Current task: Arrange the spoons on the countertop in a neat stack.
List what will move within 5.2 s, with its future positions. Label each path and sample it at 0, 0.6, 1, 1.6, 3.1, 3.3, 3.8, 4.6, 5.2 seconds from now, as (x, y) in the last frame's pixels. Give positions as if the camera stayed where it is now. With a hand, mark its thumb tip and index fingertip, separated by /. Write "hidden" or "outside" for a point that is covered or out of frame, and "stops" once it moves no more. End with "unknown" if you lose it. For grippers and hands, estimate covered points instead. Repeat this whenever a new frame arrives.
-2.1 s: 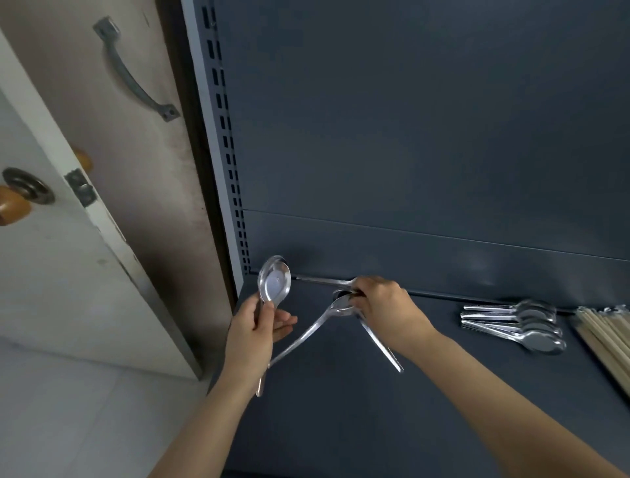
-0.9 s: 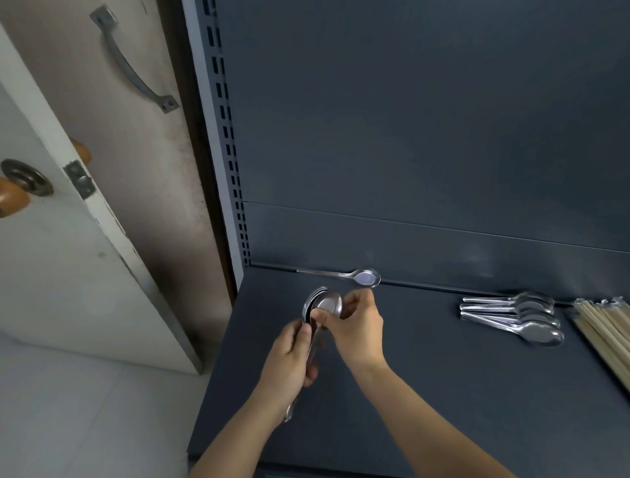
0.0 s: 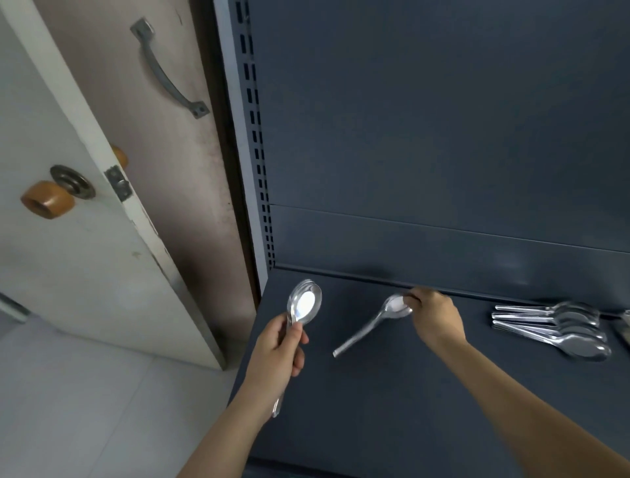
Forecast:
small bunch of steel spoons: (298, 319) (423, 352) (528, 382) (569, 341) hidden hidden hidden hidden hidden
steel spoon: (378, 318) (492, 351) hidden hidden hidden hidden hidden hidden hidden
stack of steel spoons: (556, 328) (556, 328) (556, 328) (569, 323) (527, 352) (488, 352) (368, 344) (357, 338) (357, 341)
left hand: (299, 322)/(309, 322) (420, 349)/(431, 357) (521, 382)/(528, 375) (556, 348)/(557, 333) (524, 373)/(500, 345) (483, 378)/(466, 347) (363, 354)/(348, 322) (362, 360)/(343, 309) (356, 374)/(338, 316)
right hand: (414, 298)/(404, 304) (449, 325)/(463, 327) (561, 379)/(543, 366) (609, 350)/(613, 331) (550, 366)/(546, 335) (508, 365)/(505, 336) (390, 354)/(390, 320) (360, 357)/(393, 306) (363, 368)/(392, 309)

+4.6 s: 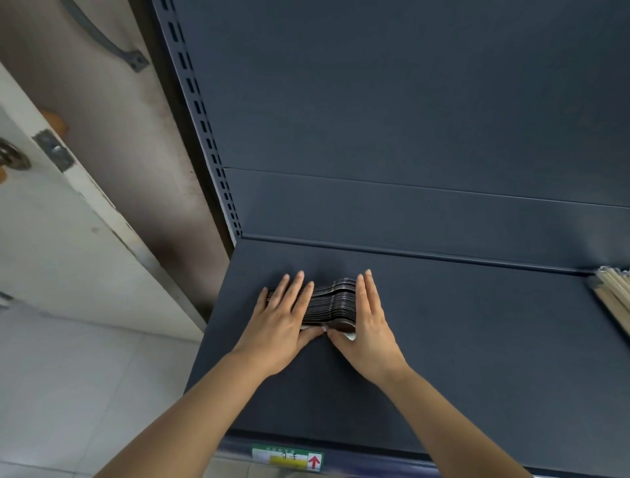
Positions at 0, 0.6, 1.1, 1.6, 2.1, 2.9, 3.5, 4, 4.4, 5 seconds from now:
steel spoon: hidden hidden hidden hidden (333, 274) (330, 275) (319, 250) (320, 321) (318, 334) (317, 339)
left hand: (324, 327)/(309, 277) (316, 341)/(303, 284) (313, 337)/(300, 282) (307, 336)/(291, 279) (312, 341)/(294, 280) (301, 331)/(284, 272) (284, 280)/(267, 245) (268, 328)/(272, 308) (269, 343)/(263, 336) (272, 333)/(267, 327)
right hand: (325, 324)/(360, 271) (327, 334)/(359, 275) (344, 294)/(382, 267) (345, 284)/(359, 266) (346, 294)/(372, 269) (363, 263)/(374, 252) (362, 244)/(353, 246) (361, 323)/(362, 314) (361, 340)/(366, 349) (351, 338)/(367, 339)

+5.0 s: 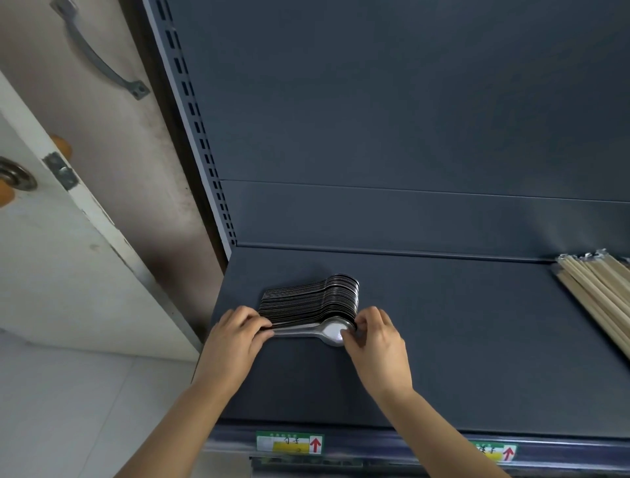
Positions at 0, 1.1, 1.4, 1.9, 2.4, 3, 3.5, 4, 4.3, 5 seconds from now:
stack of steel spoons: (312, 305) (314, 307) (282, 308) stops
pile of wrapped wooden chopsticks: (600, 294) (600, 294) (600, 294) (600, 294) outside outside (615, 331) (523, 329) (496, 330) (497, 335)
left hand: (271, 328)/(265, 325) (304, 309)/(290, 298) (389, 302)/(367, 287) (598, 342)/(574, 309) outside/(593, 300) outside/(580, 296) (572, 341)/(522, 295) (496, 339)/(457, 294) (466, 339)/(434, 293) (465, 327)/(425, 287)
right hand: (344, 327)/(358, 327) (367, 316)/(378, 308) (458, 322)/(464, 307) outside outside outside (592, 323)/(605, 300) (523, 328)/(540, 299) (499, 335)/(517, 301) (502, 306)/(509, 273)

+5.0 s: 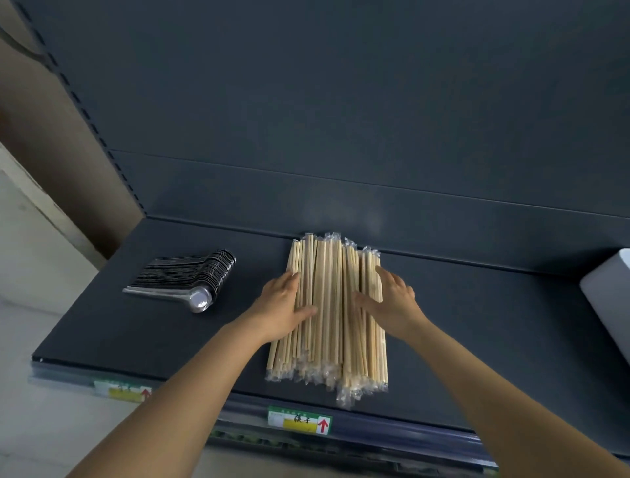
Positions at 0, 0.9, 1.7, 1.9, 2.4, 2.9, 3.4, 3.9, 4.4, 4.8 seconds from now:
left hand: (317, 305)/(298, 267) (293, 385)/(289, 307) (311, 385)/(294, 299) (310, 379)/(296, 300) (309, 386)/(298, 302) (361, 394)/(362, 321) (370, 406)/(368, 328) (377, 392)/(372, 357) (392, 397)/(388, 351) (393, 402)/(392, 364)
right hand: (353, 289)/(379, 261) (296, 248)/(302, 232) (292, 252)/(294, 241) (288, 247)/(292, 225) (302, 240)/(304, 225) (334, 242)/(334, 241) (335, 243)/(334, 233) (343, 249)/(342, 247) (369, 248)/(365, 251) (369, 252)/(368, 242)

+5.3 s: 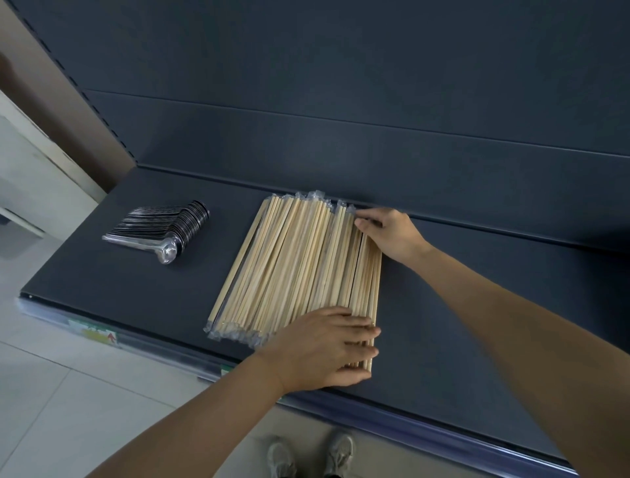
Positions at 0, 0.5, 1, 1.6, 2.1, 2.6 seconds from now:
left hand: (367, 372)/(371, 351) (291, 336)/(295, 276) (244, 348)/(252, 264) (244, 276)/(231, 230) (265, 276)/(255, 236) (258, 288)/(261, 232)
right hand: (358, 219)/(354, 212) (322, 203)/(331, 185) (290, 197)/(302, 197) (313, 183)/(329, 169) (325, 258)/(369, 238) (324, 265)/(361, 235)

